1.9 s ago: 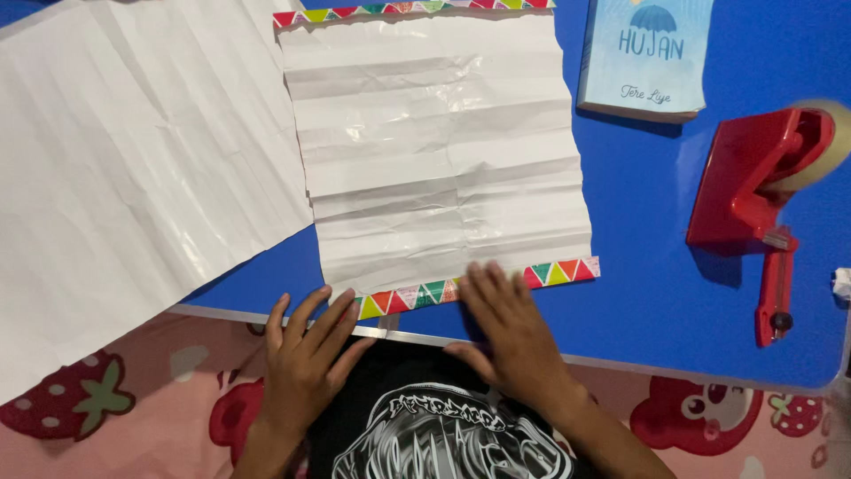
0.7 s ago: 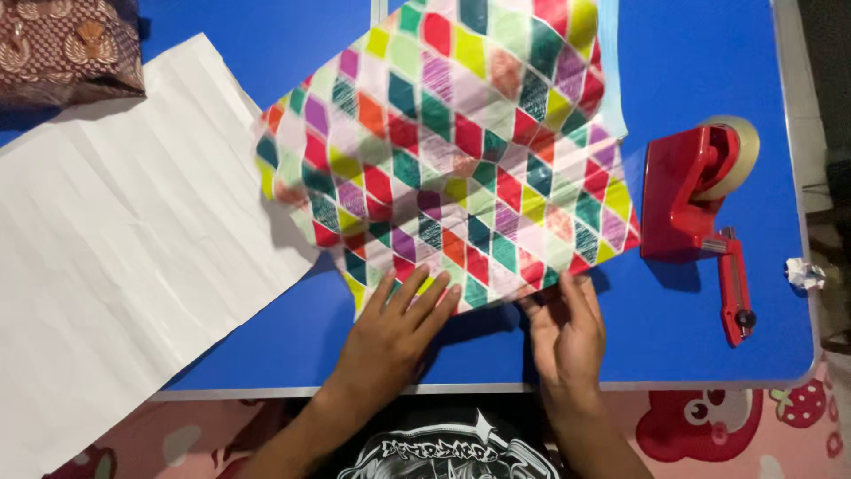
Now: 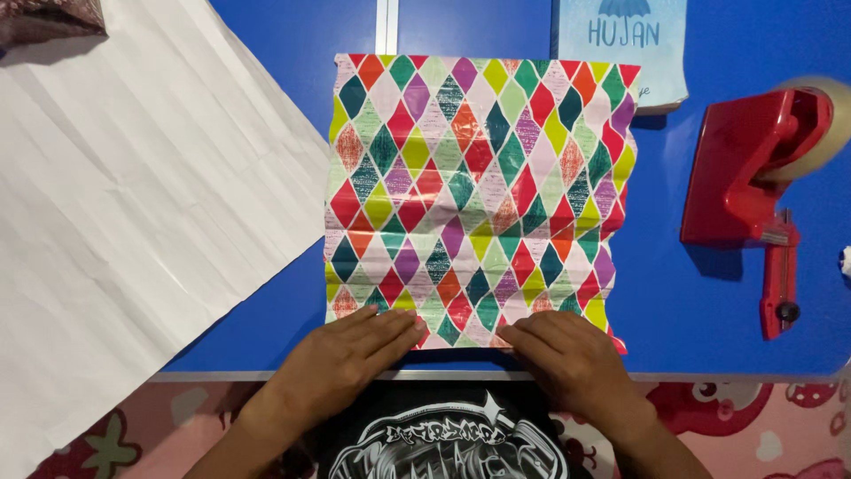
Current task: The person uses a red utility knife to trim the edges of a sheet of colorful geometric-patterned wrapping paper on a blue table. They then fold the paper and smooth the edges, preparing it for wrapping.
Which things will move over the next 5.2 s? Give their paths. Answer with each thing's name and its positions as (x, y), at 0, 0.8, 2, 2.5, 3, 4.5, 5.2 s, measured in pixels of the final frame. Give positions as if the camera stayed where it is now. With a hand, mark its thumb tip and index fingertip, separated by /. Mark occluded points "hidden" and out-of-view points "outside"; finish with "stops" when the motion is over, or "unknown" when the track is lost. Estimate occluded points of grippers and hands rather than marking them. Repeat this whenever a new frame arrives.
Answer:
colorful diamond-patterned wrapping paper: (476, 202) (460, 167) (465, 177) (460, 179) (462, 168) (467, 163) (447, 136)
left hand: (387, 360)/(419, 324) (365, 334)/(391, 301) (419, 331)/(422, 314) (372, 320)/(380, 302) (381, 333)/(389, 304) (357, 324)/(357, 309) (370, 339)/(380, 315)
right hand: (518, 354)/(503, 328) (533, 320)/(534, 303) (486, 323)/(490, 309) (526, 307)/(521, 286) (497, 320)/(461, 290) (425, 314)/(416, 298) (434, 319)/(411, 301)

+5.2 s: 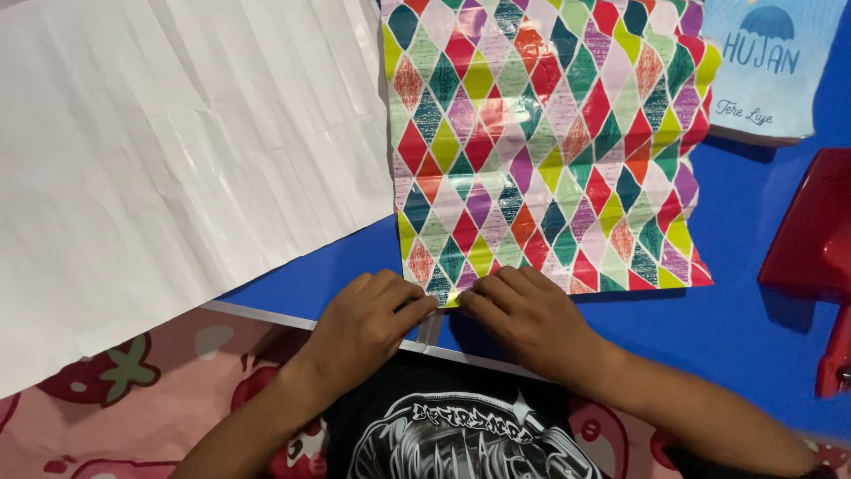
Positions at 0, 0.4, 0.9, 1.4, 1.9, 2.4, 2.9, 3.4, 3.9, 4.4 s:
colorful diamond-patterned wrapping paper: (543, 137) (542, 138) (532, 124) (526, 127) (527, 127) (526, 126) (521, 127) stops
left hand: (416, 323)/(432, 301) (411, 309)/(424, 291) (415, 283)/(416, 269) (419, 295)/(414, 285) (414, 292)/(405, 278) (412, 289)/(404, 275) (413, 290)/(403, 283) (410, 293)/(393, 290) (411, 294)/(392, 292) (404, 306)/(406, 292)
right hand: (483, 318)/(466, 295) (479, 304)/(462, 286) (460, 277)/(457, 264) (450, 291)/(458, 278) (449, 284)/(460, 268) (440, 287)/(459, 267) (441, 287)/(451, 267) (434, 288)/(445, 266) stops

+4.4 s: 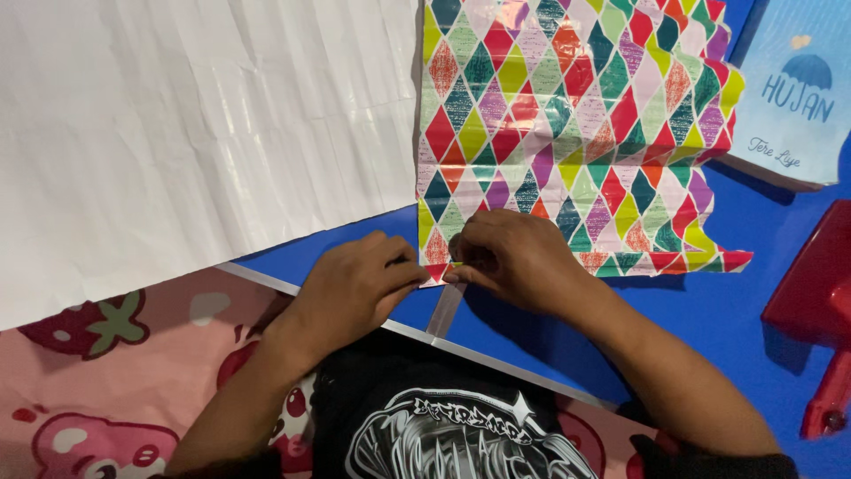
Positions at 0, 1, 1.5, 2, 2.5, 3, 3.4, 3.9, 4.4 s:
colorful diamond-patterned wrapping paper: (566, 130) (568, 135) (572, 135) (568, 141) (573, 144) (579, 145) (579, 147) (578, 146) (572, 145)
left hand: (418, 290)/(421, 277) (409, 312)/(429, 283) (423, 318)/(432, 284) (424, 321)/(437, 282) (429, 310)/(444, 284) (410, 309)/(421, 279) (419, 318)/(424, 286) (442, 349)/(445, 290) (429, 345)/(439, 289)
right hand: (448, 278)/(465, 255) (451, 280)/(466, 257) (451, 280)/(470, 261) (461, 290)/(477, 268) (461, 294)/(480, 270) (465, 295)/(482, 266) (464, 295)/(481, 268) (489, 285)/(495, 265) (426, 355)/(449, 278)

